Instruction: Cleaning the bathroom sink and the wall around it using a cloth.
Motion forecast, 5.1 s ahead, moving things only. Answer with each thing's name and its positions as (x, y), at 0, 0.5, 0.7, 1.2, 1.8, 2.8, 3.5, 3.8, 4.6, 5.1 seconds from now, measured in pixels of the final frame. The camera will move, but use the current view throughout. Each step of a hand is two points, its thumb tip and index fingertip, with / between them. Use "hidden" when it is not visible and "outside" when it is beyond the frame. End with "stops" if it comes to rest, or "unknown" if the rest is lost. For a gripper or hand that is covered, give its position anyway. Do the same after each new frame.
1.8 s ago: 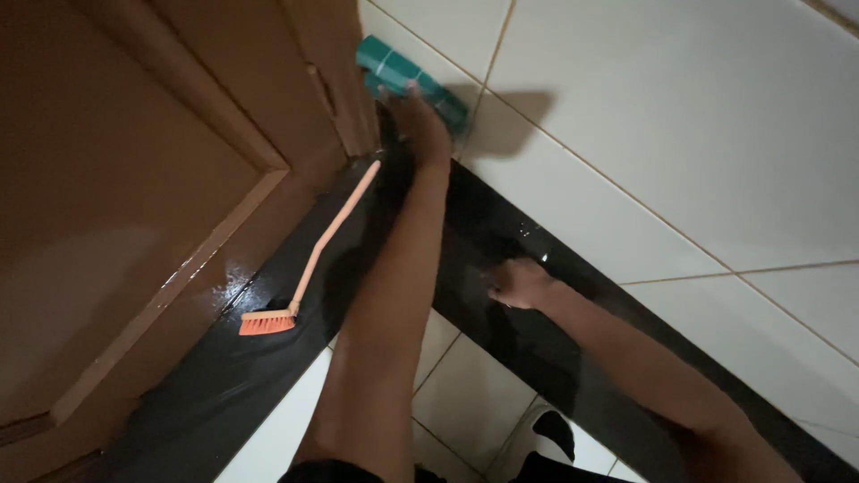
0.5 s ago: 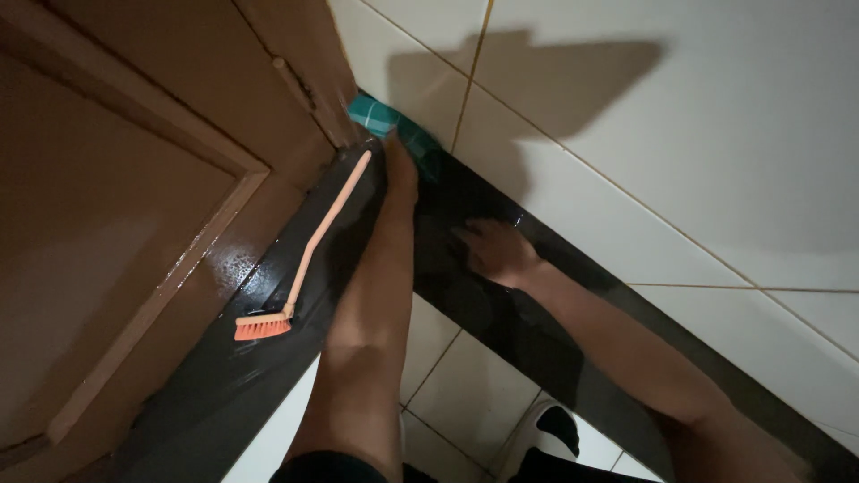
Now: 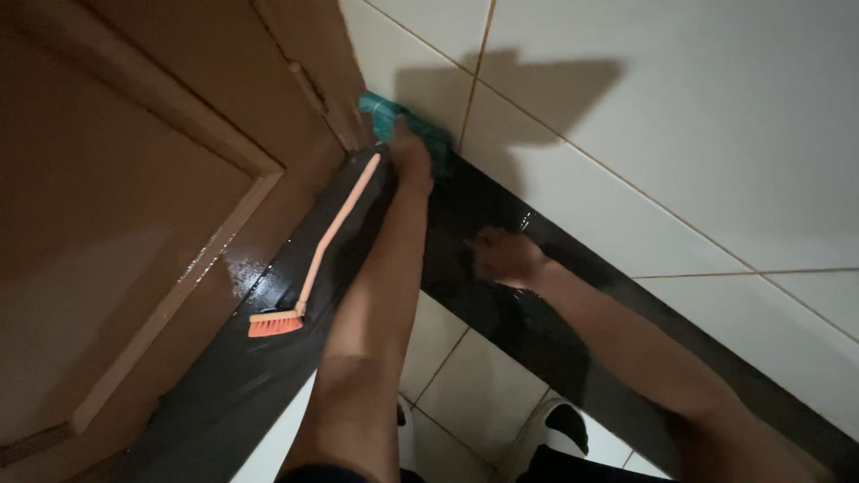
green checked cloth: (405, 129) (411, 78) (434, 71) (603, 86) (499, 117) (621, 38) (511, 36) (438, 76) (439, 110) (450, 200)
left hand: (402, 117)/(404, 114) (446, 89)/(410, 69) (503, 99)/(476, 67) (618, 153)/(658, 125) (511, 166)/(534, 141) (590, 26)/(636, 32) outside (425, 25)/(421, 26) (405, 71)/(397, 63) (423, 170)/(414, 172)
right hand: (478, 261)/(478, 242) (480, 272)/(465, 250) (494, 268)/(497, 265) (500, 260)/(506, 257) (513, 262)/(521, 256) (494, 249)/(499, 234) (486, 267)/(482, 259) (476, 155)/(450, 170) (454, 94)/(448, 96) (467, 192)/(501, 148)

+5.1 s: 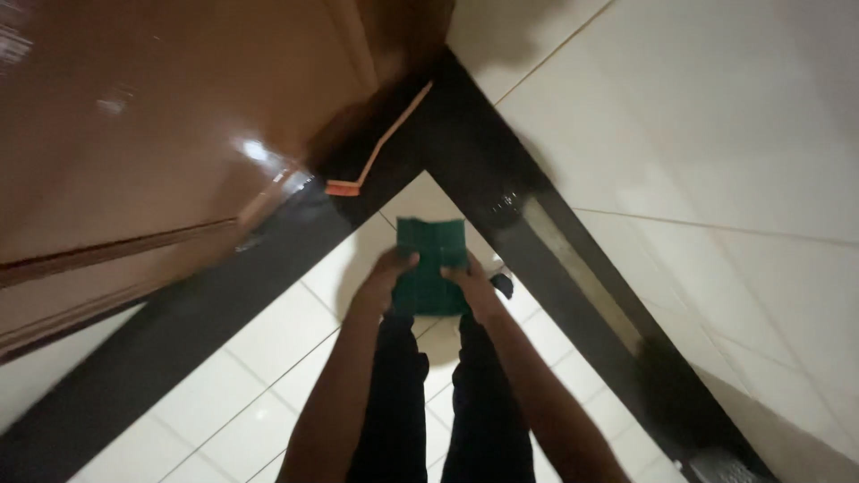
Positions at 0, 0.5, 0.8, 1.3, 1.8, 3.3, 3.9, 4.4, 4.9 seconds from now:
green checked cloth: (431, 266) (442, 365) (471, 470) outside outside outside outside outside outside
left hand: (421, 255)/(416, 245) (453, 353)/(423, 315) (458, 438)/(425, 391) outside outside outside outside outside outside
right hand: (436, 269)/(455, 243) (484, 362)/(458, 362) outside outside outside outside outside outside outside

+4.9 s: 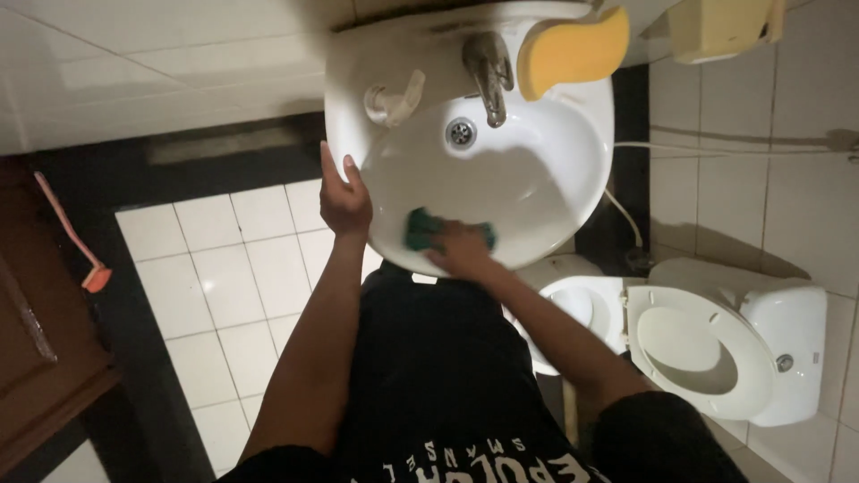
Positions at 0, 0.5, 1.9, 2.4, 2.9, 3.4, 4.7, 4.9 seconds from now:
green checked cloth: (443, 232) (427, 158) (459, 187) (510, 202) (487, 228) (475, 225) (512, 140) (508, 130)
left hand: (350, 163)/(325, 146) (351, 165)/(328, 149) (379, 161)/(377, 145) (377, 160)/(375, 147) (384, 165)/(382, 153) (384, 168)/(380, 159) (376, 176)/(377, 166) (377, 174)/(378, 165)
right hand: (425, 253)/(432, 243) (410, 165)/(424, 167) (441, 201)/(456, 186) (490, 219)/(501, 202) (474, 249)/(476, 235) (459, 245)/(464, 229) (499, 157)/(506, 127) (484, 137)/(501, 110)

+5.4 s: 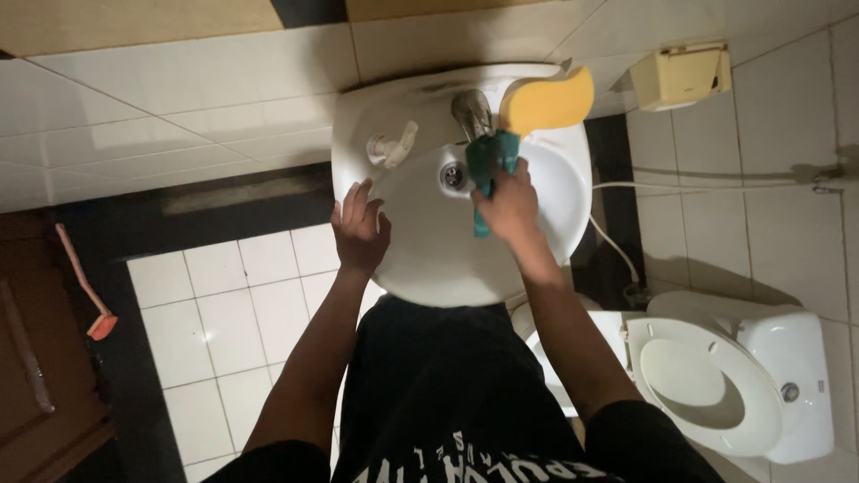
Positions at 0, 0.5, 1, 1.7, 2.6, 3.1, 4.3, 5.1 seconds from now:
green checked cloth: (491, 172) (456, 249) (432, 273) (491, 246) (453, 253) (482, 255) (502, 234) (482, 218)
left hand: (378, 213)/(379, 204) (379, 211)/(381, 203) (398, 212)/(398, 194) (447, 283)/(435, 258) (447, 301)/(428, 276) (429, 267)/(420, 262) (429, 266)/(416, 253) (425, 261)/(418, 254)
right hand: (475, 198)/(492, 174) (446, 265)/(451, 254) (435, 295)/(425, 276) (486, 264)/(481, 249) (438, 274)/(435, 254) (463, 270)/(469, 255) (502, 253)/(494, 240) (493, 243)/(489, 228)

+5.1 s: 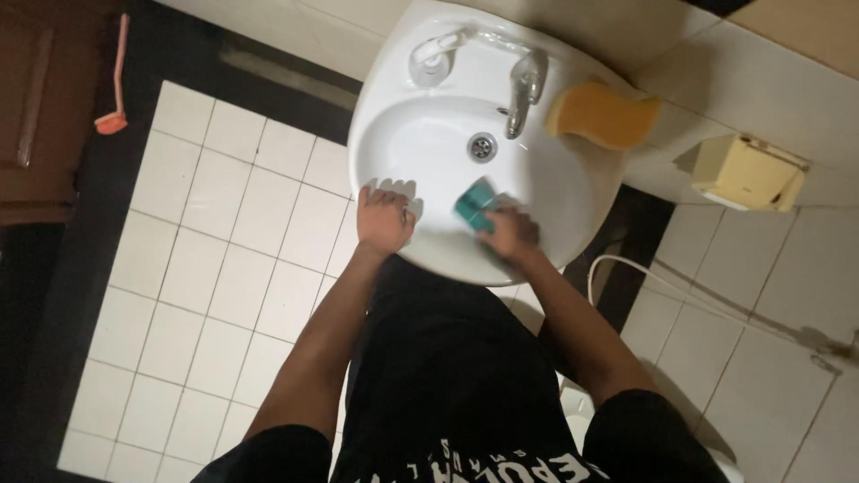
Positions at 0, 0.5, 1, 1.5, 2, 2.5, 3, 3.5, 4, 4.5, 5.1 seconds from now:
green checked cloth: (482, 208) (452, 224) (500, 199) (506, 184) (469, 201) (504, 179) (495, 221) (460, 235) (464, 220) (461, 224) (456, 229)
right hand: (478, 235)/(482, 221) (445, 250)/(438, 229) (454, 230)/(453, 201) (481, 208)/(505, 168) (451, 242)/(456, 196) (484, 212)/(492, 177) (488, 245)/(491, 228) (450, 267)/(451, 252) (448, 255)/(436, 233) (466, 241)/(461, 224) (470, 216)/(466, 205)

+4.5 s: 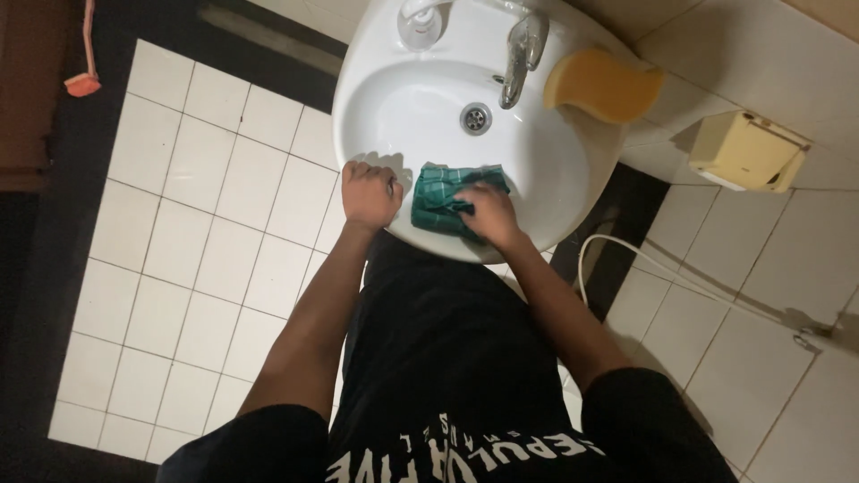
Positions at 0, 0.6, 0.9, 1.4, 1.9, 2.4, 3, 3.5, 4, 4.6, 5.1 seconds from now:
green checked cloth: (456, 199) (452, 204) (455, 203) (457, 195) (490, 151) (489, 156) (495, 138) (444, 151) (464, 201) (493, 209) (490, 204)
right hand: (462, 216)/(456, 198) (465, 190)/(461, 178) (449, 237)/(456, 225) (459, 219)/(457, 200) (479, 186)/(480, 174) (457, 195)/(468, 159) (467, 151)/(481, 124) (430, 187)/(421, 152) (452, 234)/(440, 211) (494, 234)/(482, 217) (485, 235)/(479, 213)

